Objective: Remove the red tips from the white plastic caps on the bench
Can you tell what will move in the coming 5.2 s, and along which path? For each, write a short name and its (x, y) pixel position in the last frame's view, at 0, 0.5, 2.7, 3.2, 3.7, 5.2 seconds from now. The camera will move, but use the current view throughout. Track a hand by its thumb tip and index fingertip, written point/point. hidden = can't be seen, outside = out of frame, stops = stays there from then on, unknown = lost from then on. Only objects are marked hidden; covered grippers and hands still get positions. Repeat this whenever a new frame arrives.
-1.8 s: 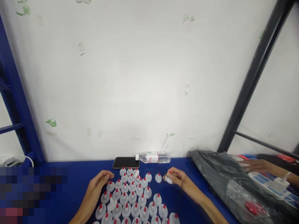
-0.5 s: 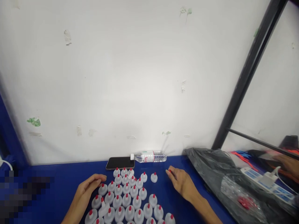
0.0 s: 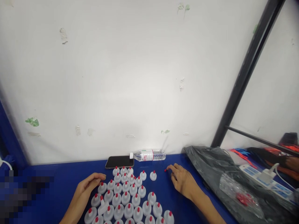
white plastic cap: (153, 176) (153, 176) (167, 178) (167, 178) hidden (171, 187)
white plastic cap: (143, 175) (143, 175) (143, 175) (143, 175) (143, 175) (162, 164)
right hand: (173, 173)/(167, 169) (158, 177)/(155, 169) (165, 174)/(161, 168) (162, 172)/(158, 167) (153, 187)/(145, 174) (162, 173)/(159, 161)

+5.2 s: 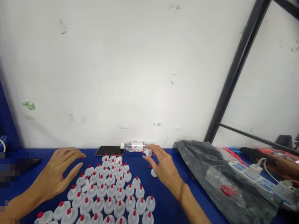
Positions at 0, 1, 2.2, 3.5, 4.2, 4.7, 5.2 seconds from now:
white plastic cap: (148, 152) (157, 153) (156, 181) stops
white plastic cap: (136, 183) (136, 183) (136, 183) (152, 159) (156, 161) (158, 168) (158, 168)
white plastic cap: (140, 193) (140, 193) (140, 193) (140, 193) (140, 193) (149, 160) (154, 159)
left hand: (81, 165)/(85, 160) (153, 149)/(151, 161) unknown
right hand: (146, 157)/(144, 147) (156, 144)/(156, 152) (155, 188)/(156, 180) (150, 162)/(147, 153) (157, 158)/(157, 161) (148, 160)/(145, 159) (149, 163)/(148, 156)

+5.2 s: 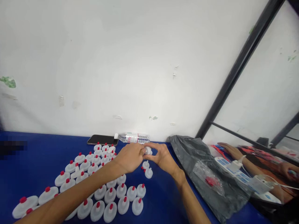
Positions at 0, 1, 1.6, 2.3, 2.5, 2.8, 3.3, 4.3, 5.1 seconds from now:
white plastic cap: (141, 190) hidden (149, 151) (156, 162) (155, 169) stops
white plastic cap: (131, 194) (131, 194) (131, 194) (131, 194) (132, 195) (141, 175) (150, 153) (149, 148) (160, 153)
right hand: (142, 154)/(142, 147) (151, 150)/(150, 151) (142, 156)/(140, 148) (152, 163)/(155, 161) (153, 167)/(154, 163) (146, 156)/(145, 155) (143, 159)/(140, 154) (146, 150)/(145, 144) (158, 150)/(158, 150)

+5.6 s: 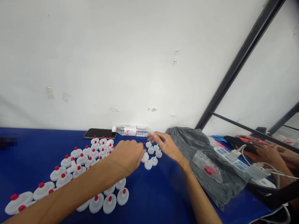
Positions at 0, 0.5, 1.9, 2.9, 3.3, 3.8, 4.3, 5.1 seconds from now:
white plastic cap: (145, 157) (147, 145) (154, 151) hidden hidden hidden hidden hidden
white plastic cap: (123, 197) (123, 197) (123, 197) (145, 145) (146, 139) (160, 134) (161, 144) hidden
white plastic cap: (121, 184) (121, 184) (121, 184) (121, 184) (121, 184) (121, 184) (121, 184) (147, 144)
left hand: (144, 150)/(139, 158) (143, 142)/(141, 147) (123, 184)/(129, 185) (138, 144)/(138, 147) (141, 139)/(137, 149) (136, 148)/(137, 149) (133, 167)/(120, 170) (145, 143)/(141, 150)
right hand: (152, 135)/(147, 138) (141, 149)/(140, 141) (150, 155)/(151, 153) (136, 153)/(136, 148) (142, 144)/(140, 136) (158, 136)/(157, 127) (158, 144)/(161, 145) (142, 150)/(140, 141)

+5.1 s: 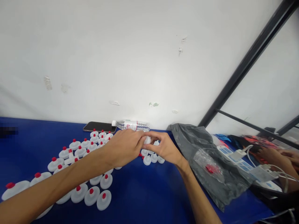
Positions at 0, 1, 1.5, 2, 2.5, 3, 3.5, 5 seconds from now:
white plastic cap: (147, 140) (158, 134) (147, 161) (143, 173) (142, 176) (141, 180) hidden hidden
white plastic cap: (118, 167) (118, 167) (118, 167) (121, 164) (108, 155) (114, 157) (120, 157) (126, 192)
left hand: (144, 138)/(140, 145) (134, 147)/(134, 152) (127, 148)/(125, 152) (124, 156)/(124, 160) (107, 146)/(115, 147) (111, 153)/(116, 155) (109, 156)/(114, 160) (114, 183)/(106, 191)
right hand: (141, 145)/(139, 137) (154, 134)/(157, 132) (146, 156)/(151, 160) (144, 166)/(147, 162) (139, 163)/(136, 165) (111, 166)/(114, 152) (113, 166)/(115, 153) (125, 190)/(128, 182)

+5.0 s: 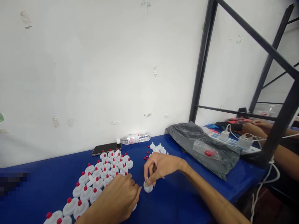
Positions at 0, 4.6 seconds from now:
left hand: (136, 188)/(131, 199) (123, 176)/(125, 168)
right hand: (147, 186)/(147, 181) (125, 192)/(121, 169)

